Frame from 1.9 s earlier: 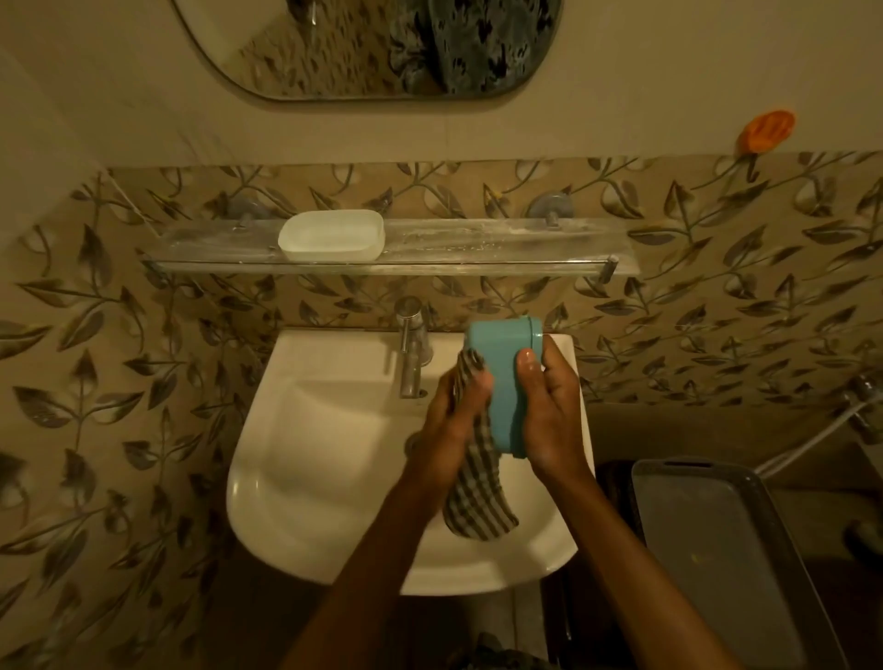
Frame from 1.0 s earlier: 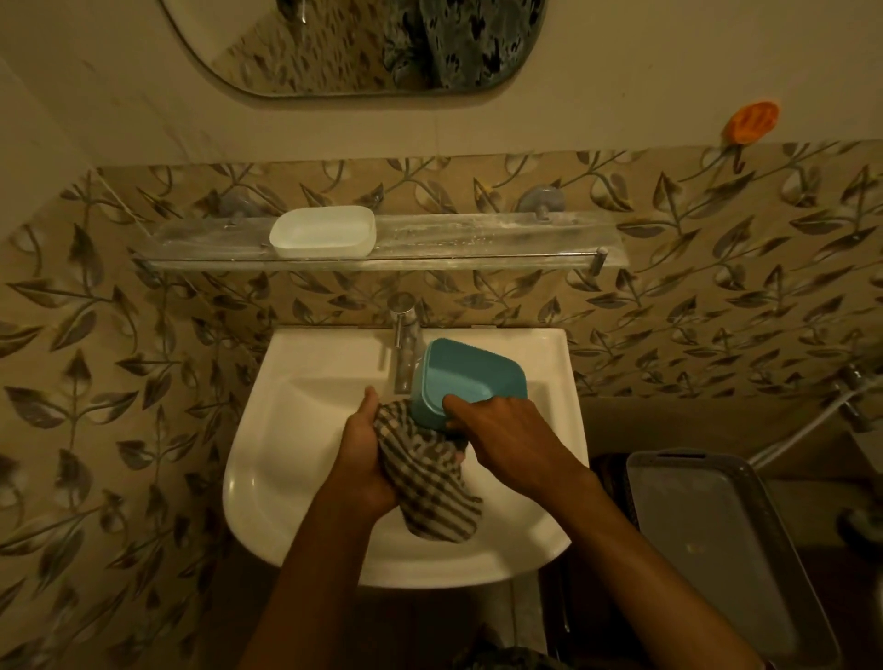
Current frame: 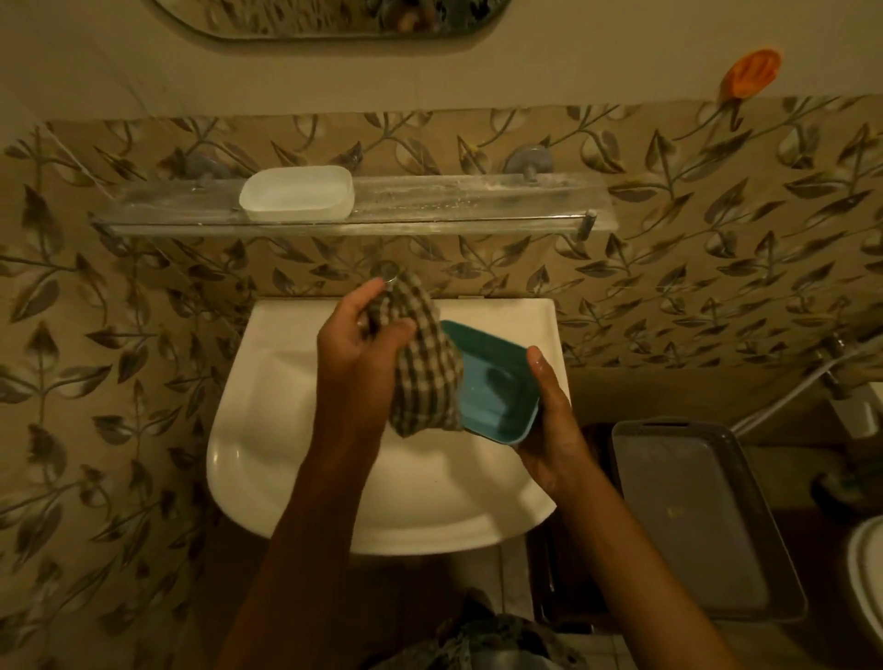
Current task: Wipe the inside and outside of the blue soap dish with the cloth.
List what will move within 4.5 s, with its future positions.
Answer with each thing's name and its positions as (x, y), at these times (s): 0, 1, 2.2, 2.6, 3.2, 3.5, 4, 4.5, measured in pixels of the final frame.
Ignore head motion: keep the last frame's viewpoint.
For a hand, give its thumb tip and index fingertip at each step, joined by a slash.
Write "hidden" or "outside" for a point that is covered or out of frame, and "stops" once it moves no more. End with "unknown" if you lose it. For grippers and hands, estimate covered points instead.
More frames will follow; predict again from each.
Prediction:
blue soap dish: (486, 383) (465, 387) (488, 410) (493, 418) (498, 428) (505, 424) (483, 440) (481, 442)
checked cloth: (421, 359) (505, 415) (504, 408) (518, 466) (499, 469) (503, 475) (444, 409) (524, 467)
left hand: (403, 323)/(375, 280) (512, 407)/(501, 391) (487, 381)/(506, 383) (507, 470)/(530, 439) (488, 471)/(498, 435) (494, 427)/(502, 438) (439, 385)/(460, 391) (526, 473)/(532, 430)
right hand: (523, 355)/(489, 355) (506, 377)/(503, 368) (543, 392)/(530, 382) (531, 372)/(517, 395) (504, 371)/(503, 384) (500, 387)/(505, 389) (505, 428)/(518, 402) (539, 409)/(510, 406)

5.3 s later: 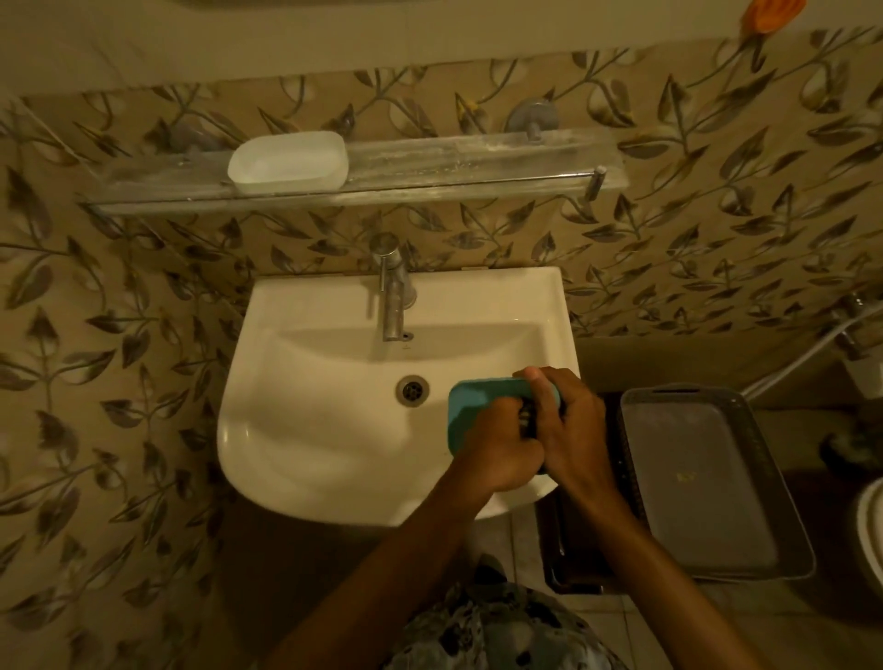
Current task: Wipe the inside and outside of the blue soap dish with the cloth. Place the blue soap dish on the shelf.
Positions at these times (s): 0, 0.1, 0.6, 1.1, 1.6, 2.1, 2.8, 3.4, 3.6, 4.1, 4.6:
blue soap dish: (494, 412) (502, 402) (516, 404) (493, 416) (473, 371) (434, 229) (408, 121) (408, 143) stops
checked cloth: (528, 421) (523, 422) (346, 329) (346, 283) (319, 269) (319, 269) (319, 269) (319, 269) (319, 269) (319, 269) (335, 278)
left hand: (537, 439)/(543, 418) (545, 431)/(558, 405) (347, 346)/(348, 327) (334, 298)/(322, 296) (403, 360)/(398, 323) (388, 265)/(348, 169) (371, 144)/(334, 106) (369, 156)/(328, 108) (371, 164)/(333, 108) (367, 175)/(327, 125) (345, 316)/(321, 295)
right hand: (533, 370)/(517, 375) (535, 363)/(521, 367) (557, 357)/(535, 369) (531, 366)/(508, 375) (505, 313)/(487, 328) (495, 144)/(466, 168) (443, 148)/(449, 87) (442, 170)/(445, 118) (442, 175)/(446, 125) (440, 176)/(445, 133) (429, 307)/(440, 266)

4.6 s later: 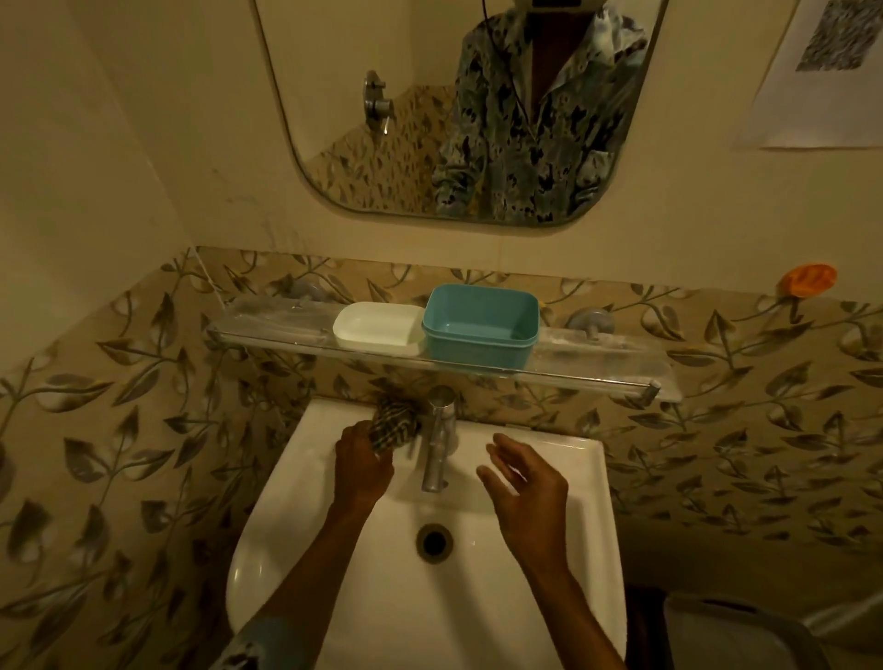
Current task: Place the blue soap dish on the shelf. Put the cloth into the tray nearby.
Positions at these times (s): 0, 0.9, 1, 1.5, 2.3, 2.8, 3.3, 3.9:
checked cloth: (395, 426) (368, 495) (341, 554) outside outside outside (876, 655) (855, 651)
left hand: (390, 456)/(372, 431) (376, 430)/(386, 443) (398, 450)/(400, 461) outside/(442, 622) outside outside (788, 627)/(782, 625) (784, 605)/(781, 608)
right hand: (479, 474)/(495, 436) (393, 512)/(423, 450) (368, 555)/(406, 447) (556, 580)/(501, 572) outside outside outside (880, 632)/(872, 619)

